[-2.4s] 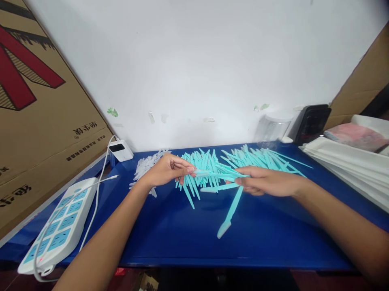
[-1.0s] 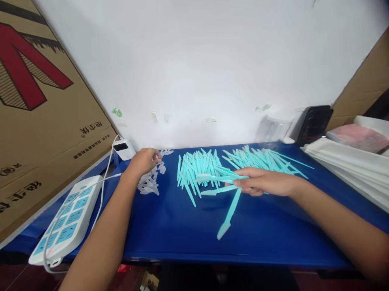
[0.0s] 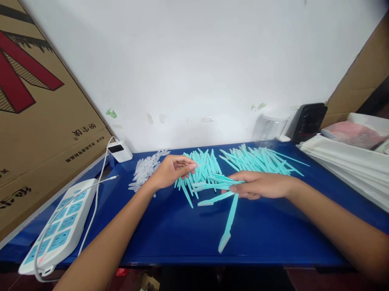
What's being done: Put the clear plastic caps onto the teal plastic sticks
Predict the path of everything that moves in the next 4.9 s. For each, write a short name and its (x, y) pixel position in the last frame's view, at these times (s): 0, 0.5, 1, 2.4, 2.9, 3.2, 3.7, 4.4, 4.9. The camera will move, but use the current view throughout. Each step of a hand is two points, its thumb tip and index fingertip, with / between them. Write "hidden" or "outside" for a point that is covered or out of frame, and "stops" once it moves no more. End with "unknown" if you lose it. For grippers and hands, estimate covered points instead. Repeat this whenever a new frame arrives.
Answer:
bunch of teal plastic sticks: (227, 186) (226, 189) (227, 189) (225, 198) (226, 189) (225, 185) (224, 180) (225, 180) (223, 183)
clear plastic cap: (196, 165) (205, 175) (206, 176) (208, 186) hidden hidden hidden hidden hidden
clear plastic cap: hidden hidden hidden hidden hidden hidden (158, 164) (197, 162) (204, 167)
left hand: (196, 167)/(197, 167) (204, 176)/(203, 174) (203, 178)/(202, 176) (208, 183)/(212, 184) (192, 164)/(191, 170) (156, 162)/(155, 162) (159, 169)/(155, 171) (195, 163)/(196, 163) (200, 168)/(202, 166)
right hand: (230, 190)/(228, 194) (230, 194)/(233, 198) (232, 194)/(233, 199) (229, 204)/(231, 212) (232, 193)/(230, 199) (231, 189)/(230, 193) (230, 185)/(229, 189) (230, 184)/(230, 188) (228, 187)/(230, 190)

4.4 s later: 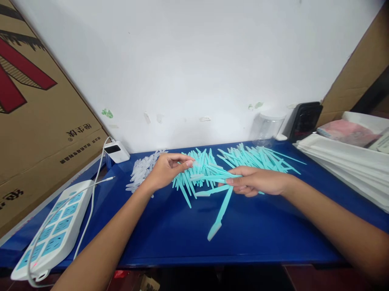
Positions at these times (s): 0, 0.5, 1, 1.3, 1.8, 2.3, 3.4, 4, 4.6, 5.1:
clear plastic cap: (194, 162) (201, 167) (208, 171) (206, 167) hidden hidden hidden hidden hidden hidden
clear plastic cap: hidden hidden hidden hidden hidden hidden (163, 164) (173, 155) (196, 166) (197, 164)
left hand: (193, 163)/(194, 163) (198, 168)/(200, 165) (206, 173)/(208, 171) (201, 164)/(204, 161) (174, 154)/(174, 156) (159, 165)/(154, 165) (163, 164)/(164, 163) (175, 158)/(173, 159) (200, 170)/(201, 171) (202, 168)/(200, 171)
right hand: (228, 183)/(229, 187) (226, 187)/(228, 189) (223, 188)/(222, 192) (222, 185)/(223, 190) (224, 177)/(226, 185) (225, 175)/(233, 180) (226, 177)/(237, 179) (225, 176)/(231, 182) (222, 181)/(221, 189) (220, 180)/(221, 190)

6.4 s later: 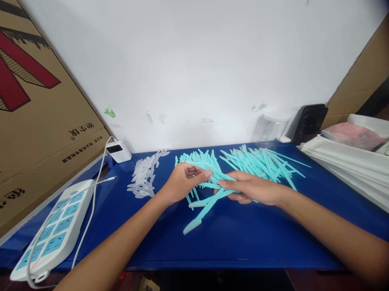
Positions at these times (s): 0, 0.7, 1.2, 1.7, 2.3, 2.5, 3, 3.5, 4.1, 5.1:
bunch of teal plastic sticks: (216, 183) (219, 180) (224, 178) (225, 176) (224, 178) (224, 178) (224, 180) (224, 181) (224, 188) (224, 191)
clear plastic cap: hidden hidden hidden (160, 161) (190, 165) (190, 162) (204, 168) (206, 172) (210, 175) (211, 173)
left hand: (212, 174)/(210, 178) (210, 173)/(205, 178) (156, 164)/(152, 164) (160, 163)/(157, 167) (195, 166)/(190, 170) (194, 164)/(189, 173) (204, 172)/(207, 172) (205, 174)/(208, 174) (216, 182)/(213, 184) (223, 185)/(220, 186)
right hand: (219, 183)/(219, 191) (221, 180)/(224, 187) (226, 176)/(226, 181) (226, 176)/(227, 180) (228, 175)/(224, 184) (227, 176)/(224, 184) (225, 179)/(224, 187) (225, 182)/(223, 190) (225, 189)/(226, 196) (224, 187)/(227, 197)

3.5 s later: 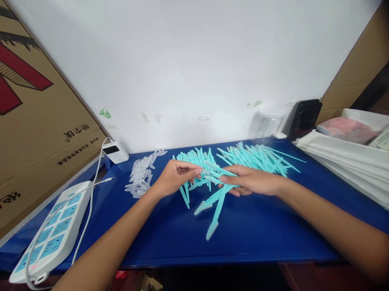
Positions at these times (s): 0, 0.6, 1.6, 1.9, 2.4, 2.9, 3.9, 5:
bunch of teal plastic sticks: (220, 179) (219, 186) (220, 189) (223, 167) (219, 164) (214, 166) (204, 177) (224, 170)
left hand: (201, 173)/(204, 172) (211, 180)/(209, 183) (219, 183)/(216, 185) (199, 162)/(204, 176) (192, 154)/(204, 166) (195, 159)/(201, 162) (194, 149)/(198, 165) (231, 145)/(245, 167)
right hand: (220, 180)/(219, 188) (221, 187)/(222, 194) (219, 185)/(222, 195) (229, 161)/(238, 171) (225, 155)/(229, 167) (223, 158)/(224, 168) (206, 186)/(212, 196) (216, 193)/(219, 191)

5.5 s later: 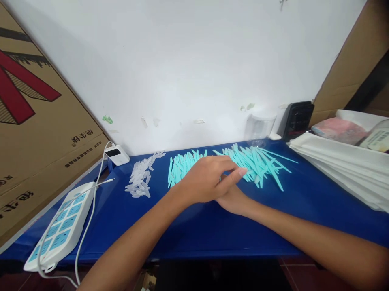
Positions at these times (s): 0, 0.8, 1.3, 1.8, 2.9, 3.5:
bunch of teal plastic sticks: (222, 163) (232, 154) (243, 156) hidden hidden hidden
left hand: (248, 172)/(238, 185) (201, 153)/(204, 147) (167, 155)/(167, 155) (167, 155)/(168, 155) (161, 156)/(159, 161) (161, 155)/(159, 161)
right hand: (204, 187)/(203, 188) (224, 154)/(228, 158) (241, 152)/(257, 146) (231, 152)/(241, 146) (200, 165)/(214, 163) (206, 162)/(210, 163)

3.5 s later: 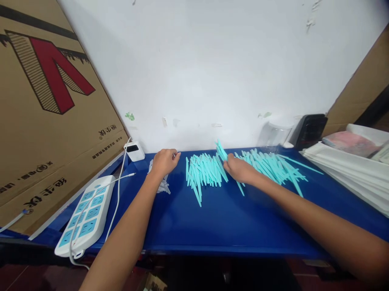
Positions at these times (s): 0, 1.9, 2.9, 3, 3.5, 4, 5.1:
bunch of teal plastic sticks: (226, 160) (241, 157) (236, 158) stops
left hand: (181, 154)/(177, 159) (183, 154)/(179, 161) (181, 158)/(180, 151) (181, 159)/(180, 152) (180, 158)/(175, 150) (179, 160)/(176, 160) (179, 162)/(176, 161)
right hand: (224, 163)/(227, 164) (233, 158)/(240, 167) (230, 160)/(235, 168) (229, 160)/(235, 168) (230, 160)/(236, 168) (229, 160)/(237, 168) (228, 163)/(236, 170)

